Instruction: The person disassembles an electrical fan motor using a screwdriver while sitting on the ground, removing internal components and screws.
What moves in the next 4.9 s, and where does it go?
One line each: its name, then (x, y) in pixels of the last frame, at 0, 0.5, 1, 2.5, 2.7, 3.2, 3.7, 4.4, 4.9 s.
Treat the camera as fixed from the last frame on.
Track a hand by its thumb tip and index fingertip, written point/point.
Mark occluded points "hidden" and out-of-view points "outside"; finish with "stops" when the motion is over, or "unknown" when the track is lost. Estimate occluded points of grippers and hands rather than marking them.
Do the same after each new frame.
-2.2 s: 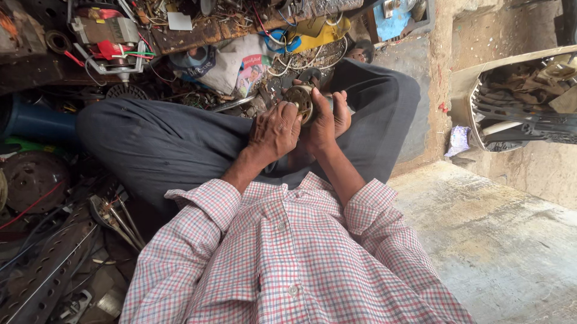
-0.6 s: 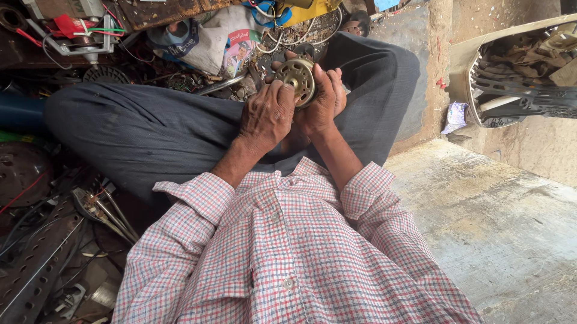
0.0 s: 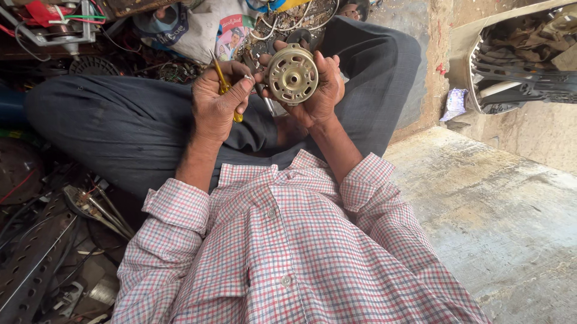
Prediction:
round brass-coloured fan motor: (292, 76) (290, 78) (281, 86) (276, 89) stops
yellow-handled screwdriver: (225, 86) (225, 84) (238, 90) (270, 93) (268, 90) (267, 95) stops
left hand: (248, 80)/(247, 74) (247, 77)/(247, 71) (265, 82)/(257, 79) (279, 84)/(275, 76) (276, 83)/(275, 77) (275, 89)/(281, 78) (274, 82)/(277, 75) (277, 83)/(276, 75) (277, 87)/(279, 75)
right hand: (323, 52)/(278, 42) (320, 55)/(273, 46) (305, 63)/(267, 56) (294, 66)/(266, 68) (293, 65)/(268, 67) stops

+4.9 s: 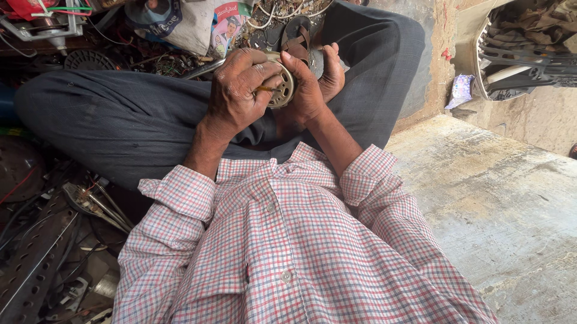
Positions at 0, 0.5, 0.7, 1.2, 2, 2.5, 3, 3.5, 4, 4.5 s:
round brass-coloured fan motor: (275, 82) (275, 82) (278, 82) (263, 88) (262, 96) (263, 97) (265, 94) (263, 92) (267, 88) (283, 80)
yellow-handled screwdriver: (264, 88) (259, 86) (271, 86) (266, 97) (257, 93) (261, 96) (262, 90) (258, 86) (261, 91) (237, 81)
left hand: (275, 79)/(277, 67) (272, 75)/(272, 68) (278, 78)/(273, 68) (277, 82)/(275, 80) (272, 88)/(271, 79) (274, 87)/(275, 76) (275, 84)/(273, 72) (273, 82)/(265, 74) (272, 78)/(264, 74) (245, 92)/(241, 66)
right hand: (290, 56)/(270, 58) (290, 56)/(268, 61) (289, 57)/(289, 51) (274, 62)/(258, 66) (272, 67)/(257, 76) (272, 66)/(257, 77) (275, 64)/(258, 73) (273, 63)/(256, 70) (281, 63)/(325, 58) (307, 53)/(266, 52)

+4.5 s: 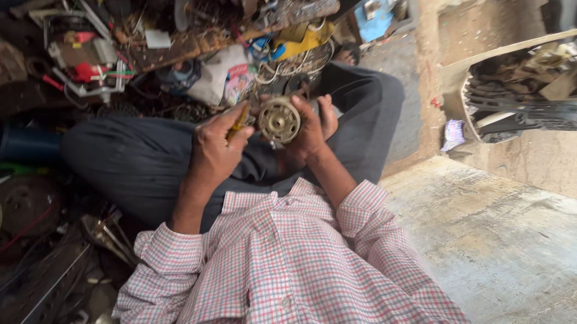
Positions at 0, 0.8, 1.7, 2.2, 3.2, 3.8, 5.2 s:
yellow-handled screwdriver: (239, 122) (260, 131) (260, 129) (261, 130) hidden (228, 122) hidden
left hand: (246, 131)/(242, 111) (260, 138)/(253, 132) (252, 139)/(249, 137) (259, 140)/(250, 139) (272, 111)/(265, 115) (252, 115)/(246, 113) (276, 130)/(274, 124)
right hand: (298, 99)/(264, 98) (288, 107)/(264, 99) (285, 111)/(269, 98) (287, 109)/(266, 99) (285, 106)/(264, 99) (308, 93)/(269, 88) (302, 96)/(268, 93)

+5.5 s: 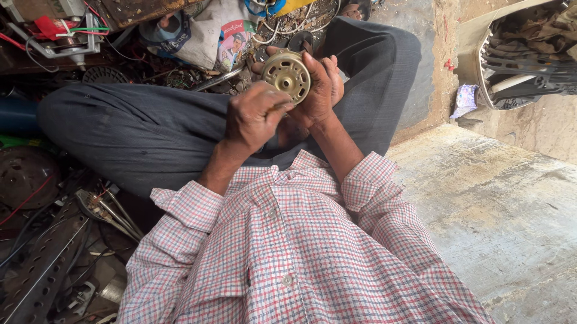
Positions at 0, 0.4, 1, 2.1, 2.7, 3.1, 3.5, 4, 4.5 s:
round brass-coloured fan motor: (286, 78) (286, 78) (285, 81) (279, 81) (278, 85) (277, 88) (278, 88) (284, 77) (282, 78)
yellow-handled screwdriver: hidden hidden hidden (278, 105) (266, 105) (244, 90) (246, 91) (255, 109) (272, 106)
left hand: (289, 106)/(285, 97) (280, 102)/(273, 94) (279, 104)/(275, 96) (292, 101)/(291, 91) (286, 97)/(283, 90) (270, 84)/(265, 76) (272, 84)/(267, 75) (280, 97)/(277, 89) (288, 100)/(285, 91)
right hand: (309, 55)/(269, 51) (309, 56)/(270, 51) (308, 57)/(268, 53) (298, 62)/(261, 57) (295, 63)/(263, 58) (297, 61)/(262, 58) (297, 60)/(261, 60) (306, 53)/(269, 49) (302, 56)/(270, 52)

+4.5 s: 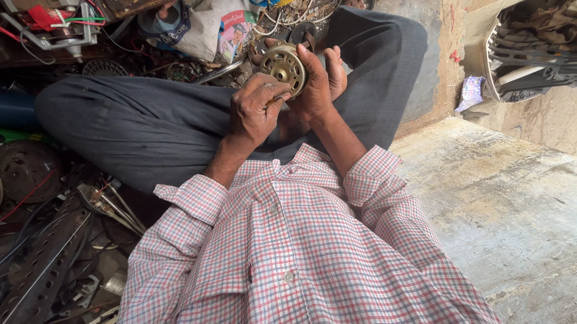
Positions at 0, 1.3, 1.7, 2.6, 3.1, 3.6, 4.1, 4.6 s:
left hand: (289, 95)/(286, 85) (285, 96)/(290, 80) (285, 97)/(291, 80) (288, 95)/(287, 72) stops

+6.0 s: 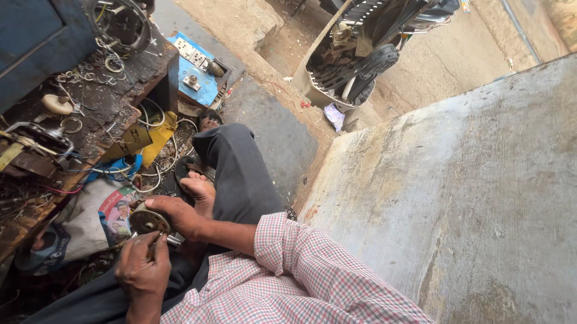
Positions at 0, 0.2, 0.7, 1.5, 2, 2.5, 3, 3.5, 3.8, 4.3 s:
round brass-coloured fan motor: (150, 222) (150, 221) (150, 219) (146, 231) (126, 280) outside outside (116, 323) (107, 270) (78, 288)
yellow-handled screwdriver: (151, 250) hidden hidden hidden hidden outside outside outside outside outside
left hand: (163, 235)/(156, 232) (162, 234)/(154, 234) (158, 235)/(152, 232) (152, 259)/(143, 251) (142, 306)/(125, 304) outside outside outside outside outside
right hand: (152, 202)/(140, 203) (148, 205)/(135, 202) (153, 199)/(141, 198) (153, 210)/(133, 204) (136, 258)/(104, 244) (151, 323)/(104, 280) outside/(95, 283) (152, 306)/(98, 259) (139, 212)/(48, 229) (100, 226)/(19, 271)

